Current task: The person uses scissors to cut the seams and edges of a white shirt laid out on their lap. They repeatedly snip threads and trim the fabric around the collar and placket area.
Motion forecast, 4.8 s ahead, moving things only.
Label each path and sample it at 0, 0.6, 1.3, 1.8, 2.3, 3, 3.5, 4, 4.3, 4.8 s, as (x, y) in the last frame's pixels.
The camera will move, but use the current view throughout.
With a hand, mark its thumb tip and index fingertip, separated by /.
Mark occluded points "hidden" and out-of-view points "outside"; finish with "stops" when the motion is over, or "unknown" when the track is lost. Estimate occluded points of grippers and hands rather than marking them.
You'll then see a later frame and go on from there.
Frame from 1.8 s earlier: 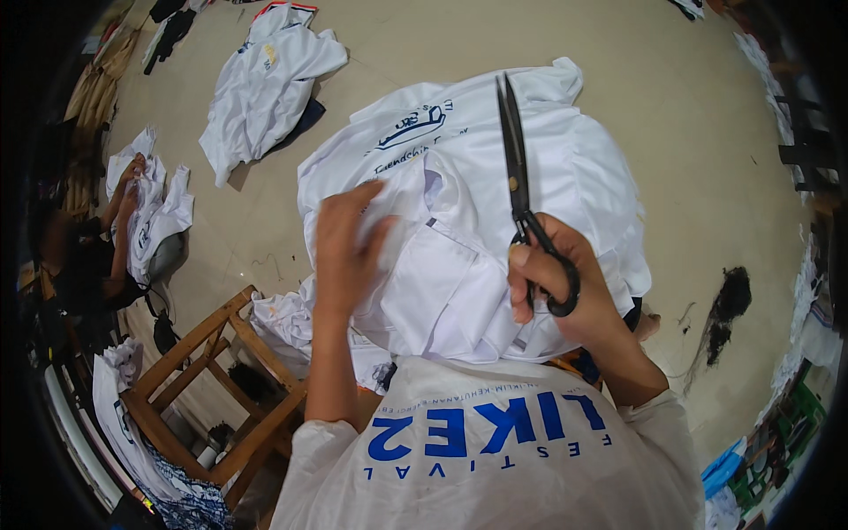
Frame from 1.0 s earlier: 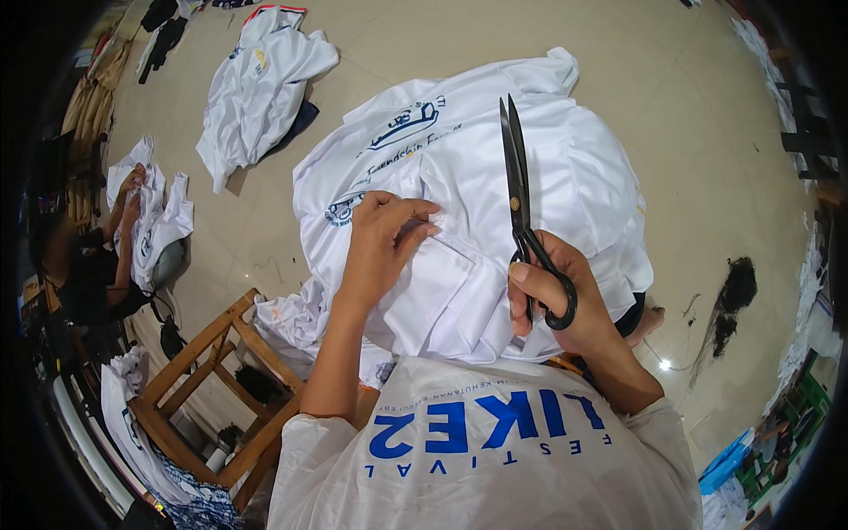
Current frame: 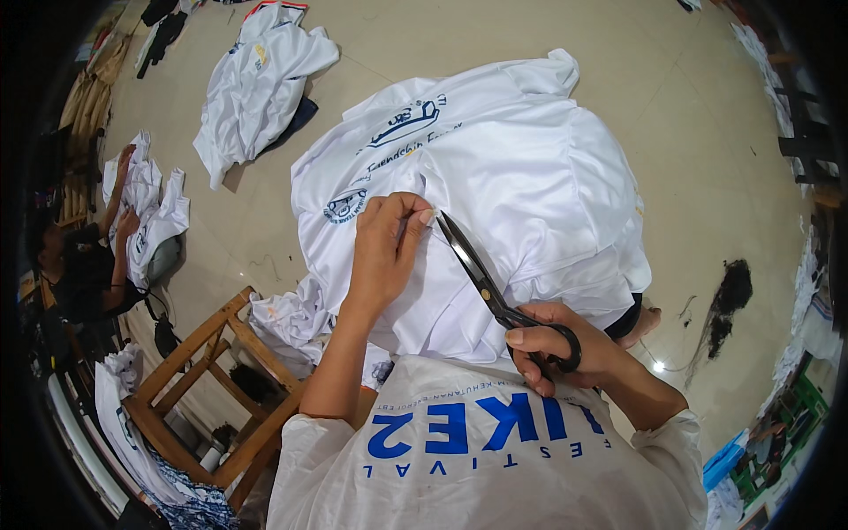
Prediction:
black tailor scissors: (493, 299) (492, 294) (490, 295) (513, 206) (449, 189) (521, 184) (519, 183) (493, 181) (641, 175) (652, 189)
white polo shirt with blue logo: (453, 256) (451, 254) (449, 257) (456, 255) (453, 266) (466, 258) (457, 256) (460, 271) (484, 256) (499, 250)
left hand: (426, 213)/(420, 212) (424, 211)/(421, 212) (426, 211)/(420, 211) (436, 215)/(437, 218) (445, 221)/(444, 224) (445, 200)/(450, 204) (226, 307)/(230, 306) (438, 222)/(446, 205) (468, 226)/(451, 204) (398, 258)/(410, 254)
right hand: (510, 336)/(523, 350) (513, 328)/(524, 344) (509, 325)/(524, 345) (477, 281)/(519, 264) (456, 236)/(485, 219) (500, 216)/(504, 223) (501, 216)/(507, 225) (480, 231)/(500, 234) (602, 215)/(625, 221) (626, 216)/(642, 227)

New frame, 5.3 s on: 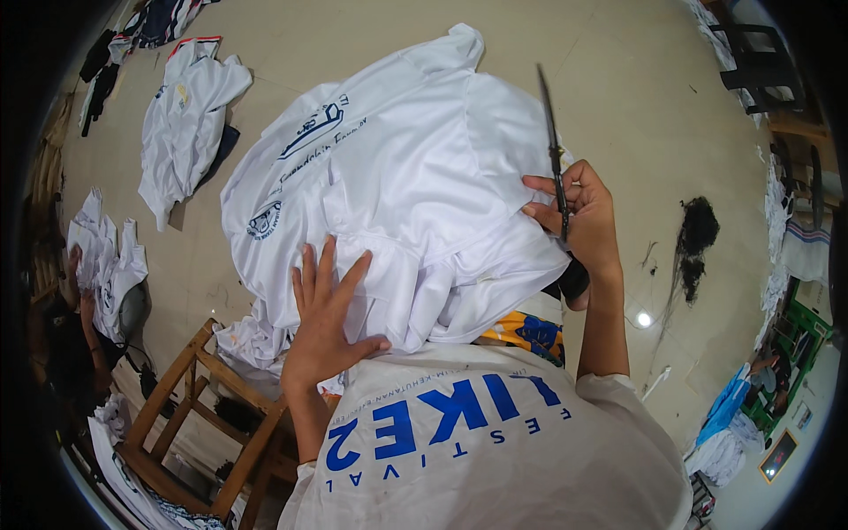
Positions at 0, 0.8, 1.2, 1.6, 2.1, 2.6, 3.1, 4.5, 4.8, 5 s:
black tailor scissors: (555, 159) (592, 138) (593, 101) (586, 65) (576, 21) (634, 78) (654, 142) (481, 100) (421, 147) (443, 165)
white polo shirt with blue logo: (395, 241) (402, 226) (401, 214) (397, 205) (382, 199) (379, 214) (371, 228) (337, 127) stops
white polo shirt with blue logo: hidden hidden (483, 242) (483, 242) (483, 242) (483, 242) (483, 242) (379, 244) stops
left hand: (374, 336)/(370, 263) (443, 317)/(451, 268) (316, 231)/(323, 201) (408, 267)/(388, 232) (402, 297)/(341, 222) (329, 312)/(296, 287) (233, 354)/(231, 347) (368, 254)/(355, 228) (389, 235)/(379, 231) (359, 232)/(358, 235)
right hand: (534, 199)/(563, 190) (566, 168)/(587, 168) (556, 122)/(582, 125) (538, 101)/(565, 98) (524, 31)/(556, 31) (584, 91)/(607, 91) (608, 158)/(626, 150) (463, 159)/(493, 152) (412, 209)/(439, 197) (426, 220)/(452, 214)

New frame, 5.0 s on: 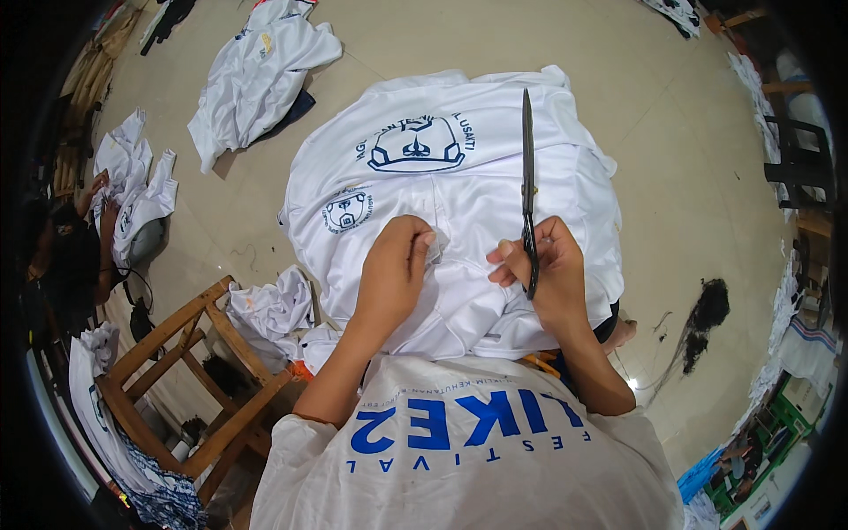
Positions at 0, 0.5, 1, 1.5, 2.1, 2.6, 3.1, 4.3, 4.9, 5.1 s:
black tailor scissors: (529, 199) (511, 296) (481, 320) (474, 318) (531, 208) (517, 237) (483, 218) (424, 202) (483, 319) (485, 334)
white polo shirt with blue logo: (461, 258) (455, 257) (453, 253) (451, 253) (447, 256) (454, 259) (452, 262) (437, 257) (444, 250) (443, 252)
left hand: (431, 237)/(428, 239) (386, 231)/(390, 241) (373, 243)/(379, 248) (378, 250)/(383, 257) (295, 260)/(290, 249) (424, 264)/(419, 258) (407, 266)/(403, 263) (398, 268)/(392, 266) (386, 269)/(384, 270) (395, 269)/(390, 270)
right hand: (502, 245)/(524, 245) (538, 315)/(529, 343) (504, 347)/(522, 365) (494, 342)/(507, 360) (535, 245)/(532, 266) (514, 277)/(521, 287) (470, 276)/(504, 266) (422, 259)/(448, 251) (504, 337)/(515, 358) (508, 360)/(522, 377)

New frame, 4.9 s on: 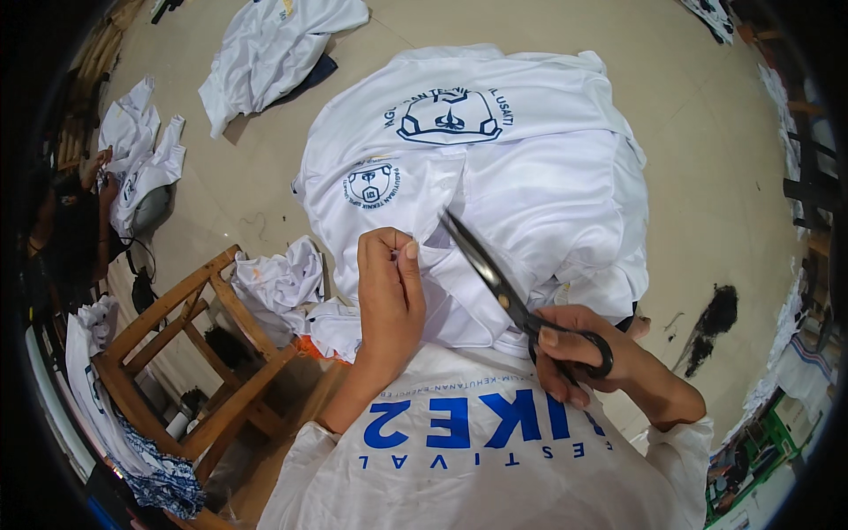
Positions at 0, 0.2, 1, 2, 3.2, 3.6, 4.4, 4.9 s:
black tailor scissors: (514, 307) (514, 323) (506, 321) (493, 326) (548, 200) (528, 194) (489, 185) (464, 185)
white polo shirt with blue logo: (484, 232) (481, 233) (482, 236) (477, 234) (475, 236) (481, 236) (466, 234) (456, 227)
left hand: (411, 246)/(408, 247) (419, 247)/(415, 247) (425, 249)/(419, 248) (410, 245)/(411, 246) (336, 226)/(321, 224) (442, 233)/(426, 227) (354, 200)/(365, 205) (373, 232)/(363, 197)
right hand: (538, 329)/(542, 351) (539, 353)/(547, 370) (527, 348)/(539, 368) (511, 353)/(530, 377) (548, 242)/(550, 264) (516, 246)/(536, 256) (480, 237)/(515, 240) (456, 242)/(488, 238)

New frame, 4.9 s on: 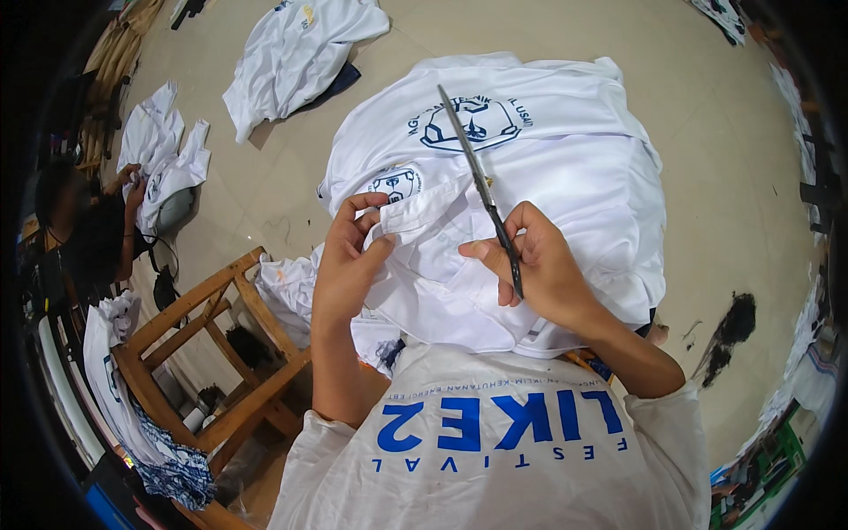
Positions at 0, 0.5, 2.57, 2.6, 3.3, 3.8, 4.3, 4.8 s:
black tailor scissors: (485, 192) (489, 194) (459, 263) (459, 263) (444, 290) (440, 290) (517, 213) (490, 239)
left hand: (397, 237)/(388, 203) (383, 218)/(381, 207) (386, 220)/(388, 217) (386, 219)/(388, 217) (376, 214)/(380, 216) (374, 217)/(379, 220) (271, 251)/(273, 255) (406, 238)/(395, 240)
right hand: (477, 247)/(509, 243) (481, 248)/(511, 245) (471, 292)/(478, 310) (471, 293)/(478, 309) (459, 319)/(475, 334) (456, 323)/(470, 339) (528, 254)/(525, 278) (500, 279)/(501, 296)

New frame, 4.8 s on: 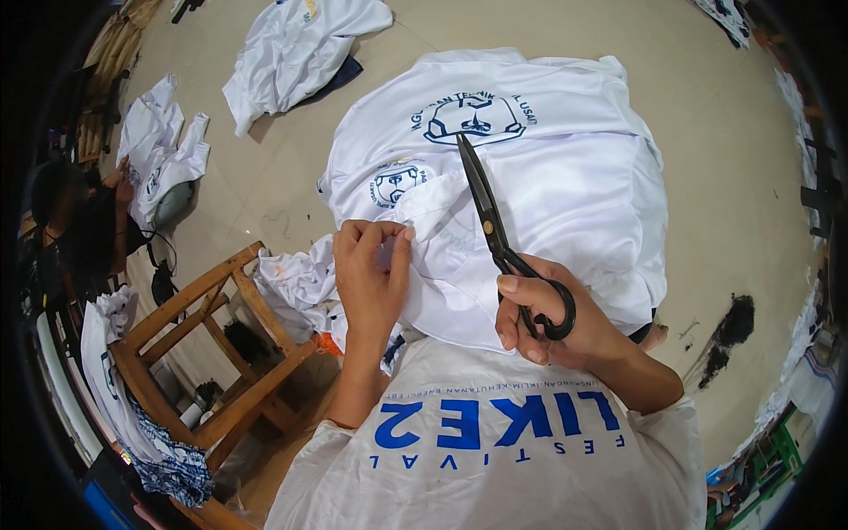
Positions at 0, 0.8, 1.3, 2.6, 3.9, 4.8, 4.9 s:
black tailor scissors: (494, 236) (468, 288) (466, 288) (509, 230) (447, 288) (454, 284) (462, 282)
left hand: (407, 233)/(396, 235) (384, 225)/(384, 231) (385, 227)/(385, 233) (394, 215)/(388, 207) (368, 214)/(367, 213) (359, 208)/(365, 216) (340, 210)/(347, 216)
right hand: (504, 277)/(504, 293) (488, 325)/(504, 338) (484, 324)/(498, 340) (525, 272)/(528, 287) (464, 325)/(479, 338) (465, 326)/(481, 338) (475, 324)/(488, 335)

